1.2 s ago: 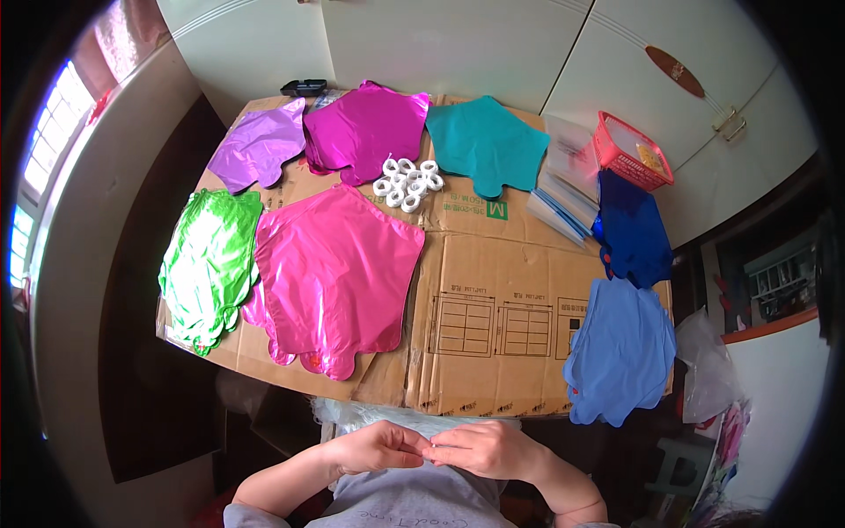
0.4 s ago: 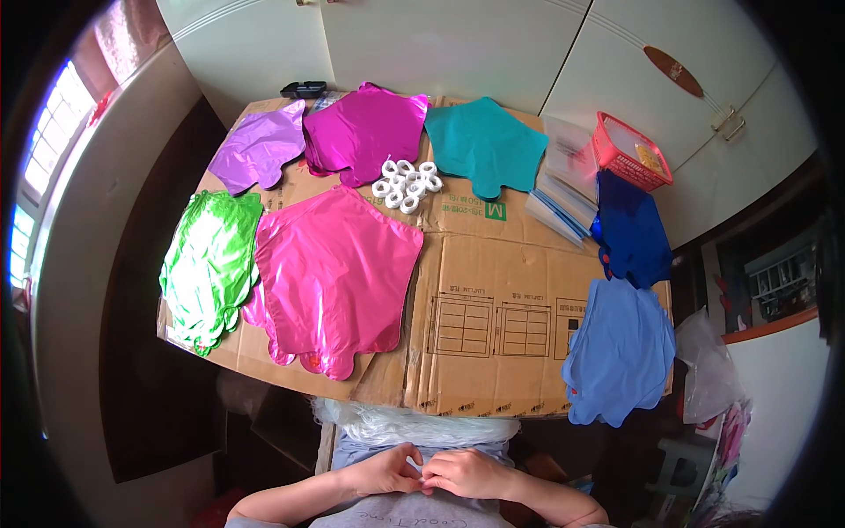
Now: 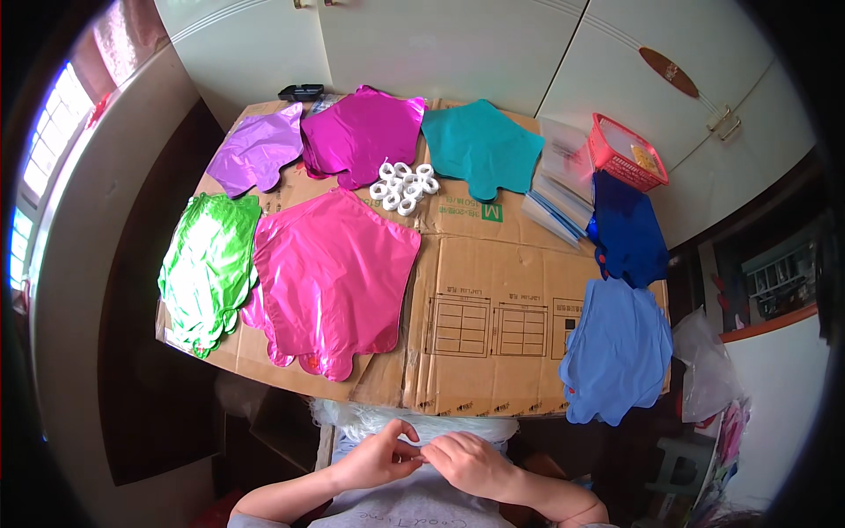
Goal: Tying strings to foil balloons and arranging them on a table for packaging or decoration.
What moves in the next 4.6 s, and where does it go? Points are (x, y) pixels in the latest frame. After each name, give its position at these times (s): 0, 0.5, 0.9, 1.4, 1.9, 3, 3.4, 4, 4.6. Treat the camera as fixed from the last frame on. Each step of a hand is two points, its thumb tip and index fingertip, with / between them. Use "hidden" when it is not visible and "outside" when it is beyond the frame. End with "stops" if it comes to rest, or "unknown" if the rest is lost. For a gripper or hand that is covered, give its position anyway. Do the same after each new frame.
small white ribbon coil: (420, 451) (434, 304) (425, 203) stops
long white ribbon string: hidden hidden hidden hidden hidden (394, 445) (475, 462) (173, 427) (450, 438)
left hand: (418, 465)/(410, 442) (365, 411)/(349, 403) (345, 411)/(334, 406) (367, 448)/(371, 435) (325, 398)/(318, 382) (335, 434)/(332, 429) (298, 411)/(295, 405) unknown
right hand: (433, 460)/(432, 454) (445, 299)/(446, 298) (426, 200)/(438, 203) (454, 322)/(441, 305) (431, 433)/(430, 426) (438, 459)/(440, 455) (678, 455)/(665, 465) (545, 477)/(539, 442) (504, 391)/(482, 404)

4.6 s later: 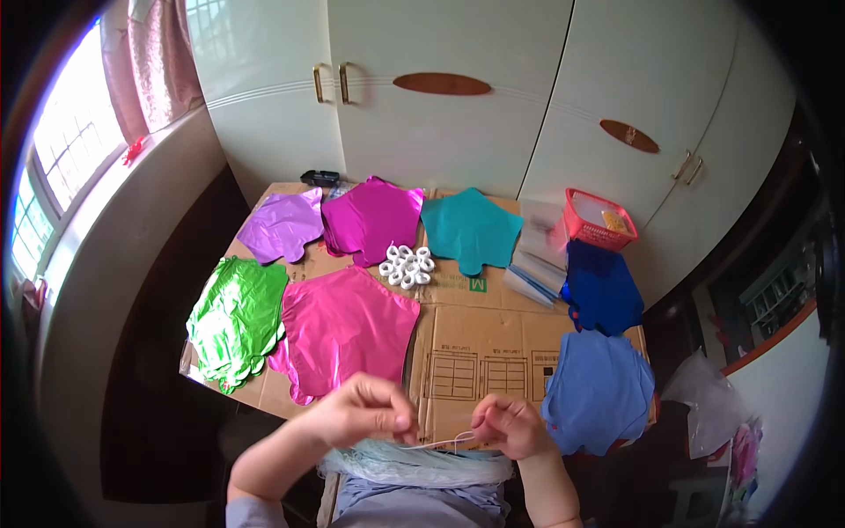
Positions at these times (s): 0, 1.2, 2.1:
long white ribbon string: (442, 442) (347, 504) (321, 488)
left hand: (399, 415)/(407, 422) (344, 496)/(357, 491) (316, 480)/(324, 475)
right hand: (484, 410)/(468, 423) (373, 494)/(374, 487) (350, 484)/(346, 477)

